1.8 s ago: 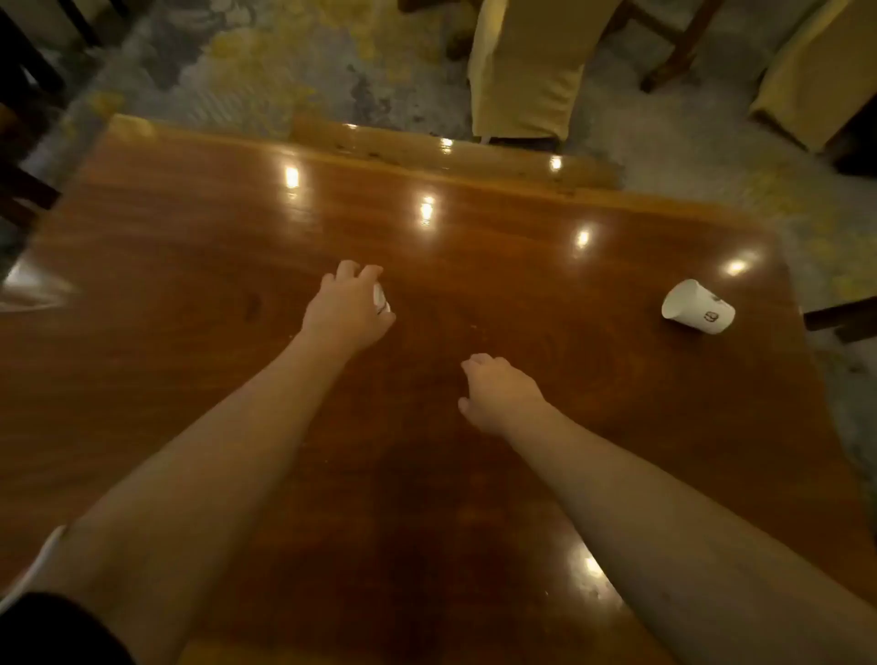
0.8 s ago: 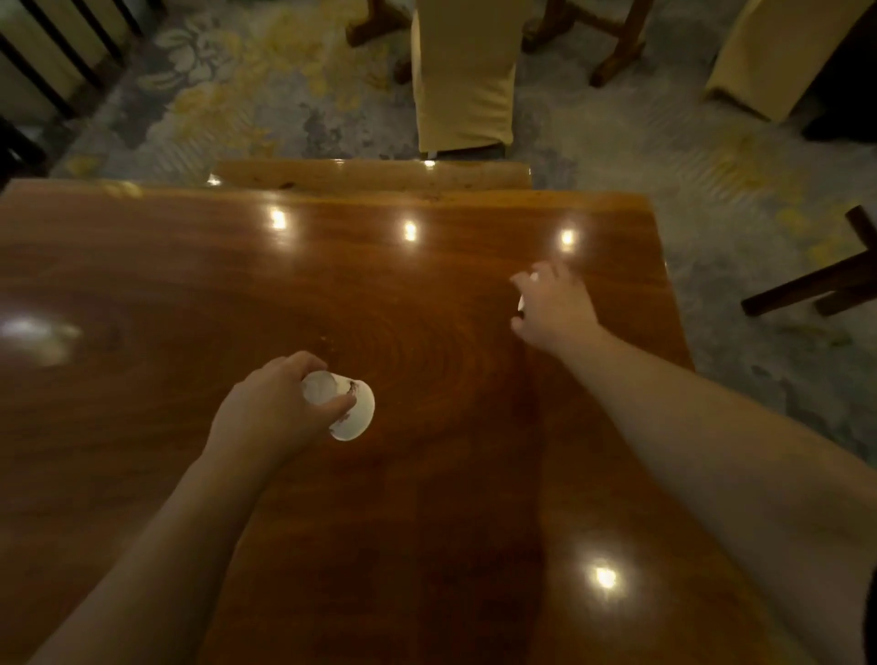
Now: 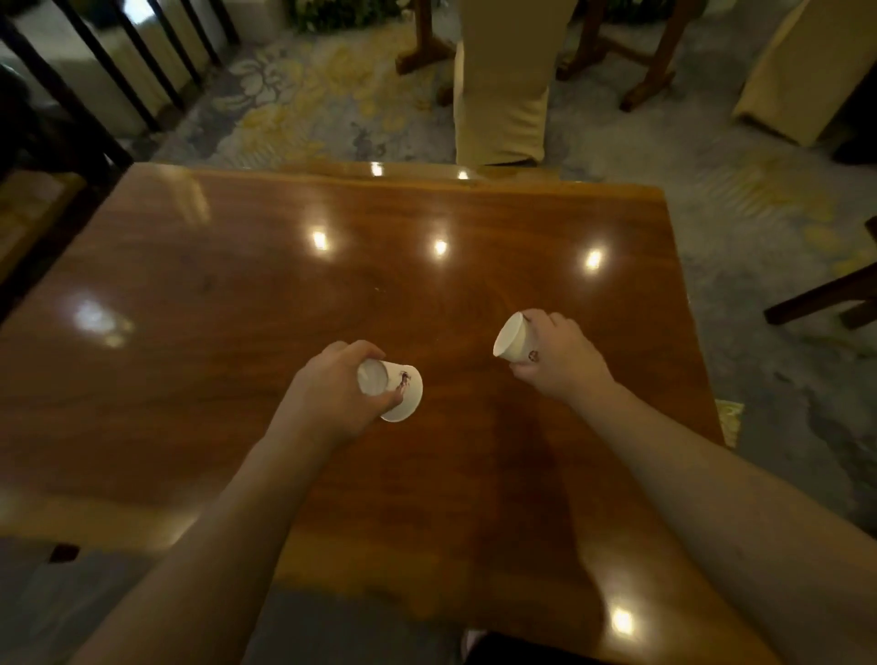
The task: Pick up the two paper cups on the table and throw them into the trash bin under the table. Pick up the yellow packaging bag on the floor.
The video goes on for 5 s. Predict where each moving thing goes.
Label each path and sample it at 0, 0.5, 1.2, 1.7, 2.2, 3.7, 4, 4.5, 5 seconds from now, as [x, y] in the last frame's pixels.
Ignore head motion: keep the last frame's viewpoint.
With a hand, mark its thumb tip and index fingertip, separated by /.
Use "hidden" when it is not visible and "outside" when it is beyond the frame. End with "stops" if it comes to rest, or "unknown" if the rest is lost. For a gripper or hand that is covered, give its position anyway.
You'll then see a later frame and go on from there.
white paper cup: [391, 387] outside outside outside [597, 656] hidden hidden hidden hidden
white paper cup: [521, 340] outside outside outside outside hidden hidden hidden hidden
left hand: [402, 395]/[382, 352] outside/[268, 627] outside outside outside/[576, 625] outside outside outside [785, 389]/[771, 393]
right hand: [514, 367]/[525, 317] outside/[510, 650] outside outside outside/[651, 659] outside outside outside [867, 393]/[875, 396]

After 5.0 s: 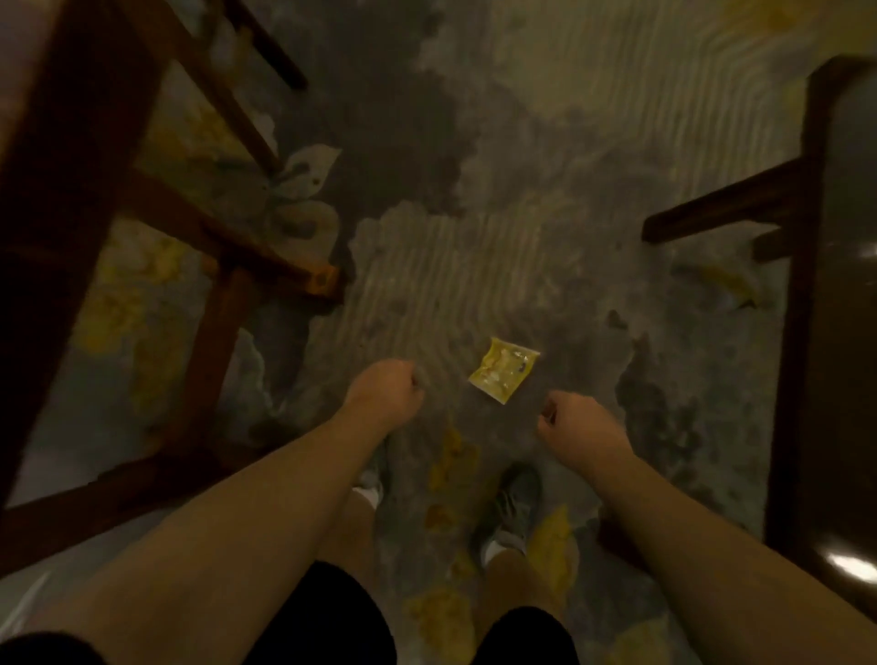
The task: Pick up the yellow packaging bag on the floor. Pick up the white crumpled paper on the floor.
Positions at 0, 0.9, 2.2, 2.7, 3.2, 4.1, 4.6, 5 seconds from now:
yellow packaging bag: [504, 370] [507, 367] outside outside outside outside outside outside
left hand: [425, 389]/[415, 388] [437, 371]/[434, 337] outside outside outside outside outside outside
right hand: [539, 416]/[548, 423] [493, 371]/[491, 368] outside outside outside outside outside outside

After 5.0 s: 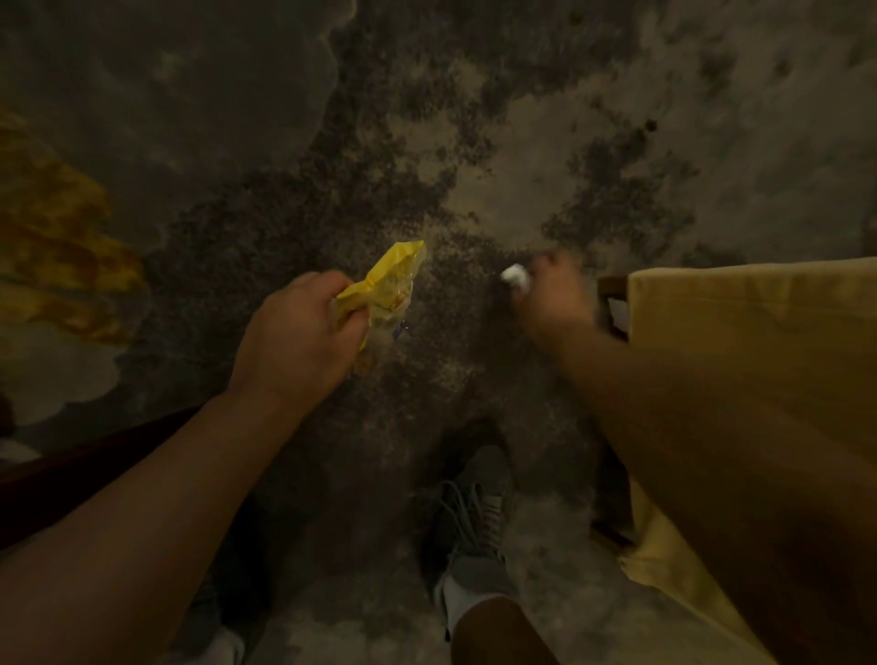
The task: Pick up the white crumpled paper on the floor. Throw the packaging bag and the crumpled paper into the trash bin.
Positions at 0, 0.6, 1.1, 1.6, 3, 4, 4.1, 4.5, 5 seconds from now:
yellow packaging bag: [385, 291] [150, 298] hidden hidden hidden hidden hidden hidden hidden
white crumpled paper: [517, 278] [426, 342] hidden hidden hidden hidden hidden hidden hidden
left hand: [363, 309]/[355, 310] [99, 346]/[98, 340] unknown
right hand: [520, 283]/[534, 269] [438, 348]/[442, 324] unknown

